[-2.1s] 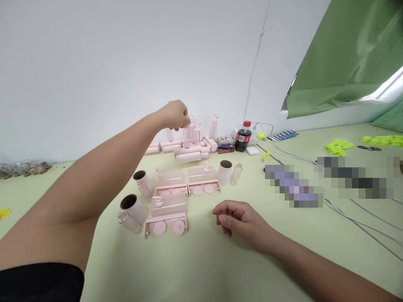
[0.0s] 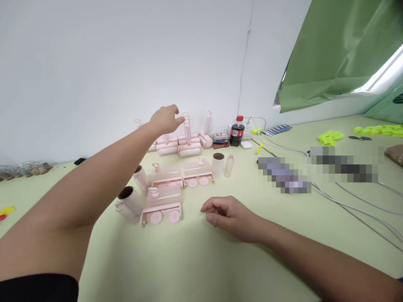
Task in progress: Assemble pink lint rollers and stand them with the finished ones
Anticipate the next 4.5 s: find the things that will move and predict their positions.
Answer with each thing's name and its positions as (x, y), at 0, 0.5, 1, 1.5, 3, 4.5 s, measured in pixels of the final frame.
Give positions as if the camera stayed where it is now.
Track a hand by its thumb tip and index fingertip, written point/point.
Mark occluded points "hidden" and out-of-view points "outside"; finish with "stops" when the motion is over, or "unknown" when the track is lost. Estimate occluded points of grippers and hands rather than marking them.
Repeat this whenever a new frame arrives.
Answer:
white adhesive paper roll: (132, 200) (132, 200) (133, 165) (220, 198) (206, 237) (210, 228)
round pink end cap: (174, 216) (174, 216) (174, 216) (176, 217) (190, 217) (199, 206)
left hand: (184, 120)/(178, 114) (149, 175)/(138, 176) (130, 167)/(115, 177) (176, 223)/(171, 231) (189, 222)/(183, 220) (160, 221)/(155, 237)
right hand: (205, 218)/(204, 217) (204, 216)/(203, 215) (204, 215)/(201, 211) (216, 207)/(207, 195) (200, 254)/(199, 234) (207, 240)/(210, 226)

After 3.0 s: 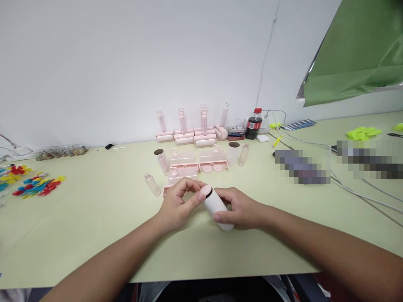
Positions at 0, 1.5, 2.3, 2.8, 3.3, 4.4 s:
white adhesive paper roll: (219, 209) (223, 201) (227, 183) (219, 187) (215, 203) (220, 199)
round pink end cap: (206, 190) (214, 184) (222, 202) hidden hidden hidden
round pink end cap: hidden hidden (193, 197) (195, 183) (201, 187) (213, 179)
pink roller housing: (169, 189) (169, 189) hidden hidden hidden (191, 187)
left hand: (205, 194)/(199, 193) (177, 196)/(173, 208) (200, 197)/(197, 194) (192, 181)/(185, 188) (200, 192)/(193, 197) (185, 196)/(190, 191)
right hand: (213, 220)/(212, 209) (220, 210)/(223, 202) (224, 181)/(226, 165) (226, 190)/(234, 182) (219, 212)/(208, 185) (222, 205)/(214, 177)

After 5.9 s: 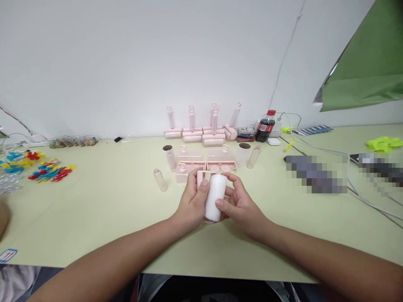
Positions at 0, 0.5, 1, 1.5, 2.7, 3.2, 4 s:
white adhesive paper roll: (215, 198) (216, 210) (217, 217) (217, 225) (216, 214) (235, 182) (232, 196)
pink roller housing: (202, 186) (221, 200) (219, 209) (216, 209) (213, 201) (224, 182) (220, 197)
clear pink tube handle: (160, 180) (160, 180) (160, 180) (160, 180) (160, 180) (160, 180) (202, 202)
left hand: (208, 177)/(207, 173) (222, 210)/(217, 180) (230, 226)/(229, 198) (228, 220)/(225, 198) (217, 199)/(223, 188) (161, 168)/(154, 157) (211, 213)/(198, 204)
right hand: (218, 197)/(220, 177) (233, 187)/(208, 195) (230, 198)/(212, 217) (229, 198)/(206, 215) (224, 196)/(207, 213) (225, 188)/(222, 183) (225, 204)/(218, 191)

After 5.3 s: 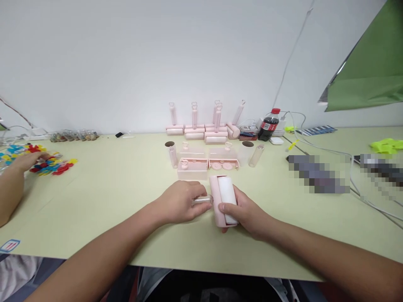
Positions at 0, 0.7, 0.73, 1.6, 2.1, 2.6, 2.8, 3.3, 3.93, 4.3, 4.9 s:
white adhesive paper roll: (228, 200) (260, 176) (262, 175) (286, 191) (301, 205) (301, 216) (299, 211) (295, 205) (225, 165) (211, 182) (211, 182)
pink roller housing: (217, 201) (254, 189) (256, 189) (268, 195) (277, 206) (275, 212) (274, 208) (271, 202) (229, 176) (218, 190) (219, 189)
clear pink tube handle: (200, 200) (224, 193) (226, 193) (238, 192) (242, 198) (243, 200) (242, 199) (242, 192) (243, 201) (240, 210) (240, 209)
pink heart-loop handle cap: (184, 164) (185, 164) (185, 164) (207, 191) (211, 195) (211, 194) (211, 193) (213, 186) (261, 226) (265, 230) (264, 230)
translucent roller cover: (192, 173) (192, 173) (192, 173) (192, 173) (192, 173) (192, 173) (192, 173) (192, 173) (195, 173) (197, 166) (205, 173)
left hand: (208, 205)/(201, 204) (191, 166)/(189, 154) (188, 164)/(186, 152) (213, 188)/(205, 205) (215, 190)/(209, 206) (215, 189)/(209, 205) (215, 188)/(209, 204) (202, 176)/(200, 185) (189, 180)/(191, 166) (194, 166)/(193, 164) (202, 178)/(202, 169)
right hand: (216, 205)/(216, 193) (223, 196)/(217, 192) (225, 195)/(219, 190) (232, 196)/(222, 188) (234, 206)/(227, 198) (232, 210)/(223, 201) (233, 207)/(224, 197) (232, 198)/(225, 189) (233, 189)/(231, 193) (225, 204)/(225, 203) (222, 202)/(229, 204)

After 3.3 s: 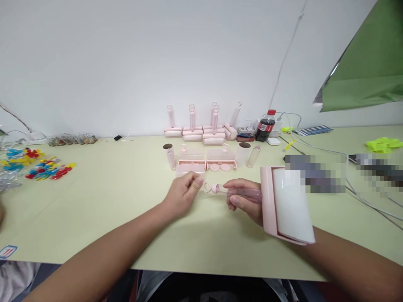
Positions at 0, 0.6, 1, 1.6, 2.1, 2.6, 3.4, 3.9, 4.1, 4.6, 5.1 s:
white adhesive paper roll: (293, 206) (224, 166) (210, 183) (209, 183) (213, 176) hidden hidden hidden hidden hidden hidden
pink roller housing: (269, 202) (228, 177) (217, 191) (218, 190) (218, 184) (228, 173) (194, 137) stops
clear pink tube handle: (240, 193) (242, 202) (239, 211) (239, 210) (236, 207) (211, 160) (191, 124) stops
pink heart-loop handle cap: (211, 188) (260, 227) (263, 230) (263, 231) (257, 231) (261, 209) (191, 112) stops
translucent roller cover: (190, 171) (194, 174) (195, 168) (203, 175) (211, 174) (216, 167) (194, 142) stops
white adhesive paper roll: (169, 154) (169, 154) (169, 154) (169, 154) (169, 154) (169, 154) (169, 154) (169, 154) (169, 154) (167, 144) (247, 179)
left hand: (201, 178)/(199, 186) (188, 182)/(190, 168) (192, 168)/(192, 166) (201, 179)/(201, 170) (204, 184)/(208, 173) (245, 201)/(247, 199) (190, 118)/(189, 119) (191, 124)/(187, 120) (185, 136)/(177, 132) (169, 140)/(167, 137) (229, 195)/(224, 179)
right hand: (231, 199)/(224, 190) (232, 190)/(230, 194) (223, 205)/(224, 204) (221, 203)/(228, 205) (220, 192)/(223, 199) (230, 180)/(219, 197) (223, 205)/(216, 203) (222, 207)/(215, 205) (221, 209)/(213, 205) (221, 204)/(216, 202) (243, 166)/(235, 169)

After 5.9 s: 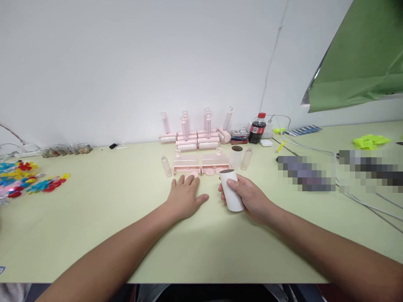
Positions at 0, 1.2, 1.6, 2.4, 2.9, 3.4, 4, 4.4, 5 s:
white adhesive paper roll: (232, 190) (226, 205) (227, 205) (227, 203) (228, 201) (229, 200) (225, 186) (222, 187) (220, 198)
round pink end cap: (192, 174) (210, 187) (215, 190) (217, 187) (220, 184) (223, 175) hidden hidden hidden
round pink end cap: (183, 171) (183, 171) (183, 171) hidden hidden (197, 187) (199, 183) (200, 180) (205, 183)
left hand: (208, 194)/(201, 180) (211, 190)/(203, 188) (215, 195)/(212, 190) (208, 196)/(212, 177) (193, 186)/(193, 179) (203, 189)/(200, 191) (203, 175)/(199, 178) (206, 185)/(200, 180) (209, 191)/(201, 187)
right hand: (225, 178)/(224, 183) (215, 207)/(215, 201) (215, 207)/(213, 199) (216, 202)/(219, 200) (219, 198)/(222, 197) (220, 189)/(218, 180) (229, 183)/(235, 177) (228, 186)/(236, 183) (218, 197)/(217, 198)

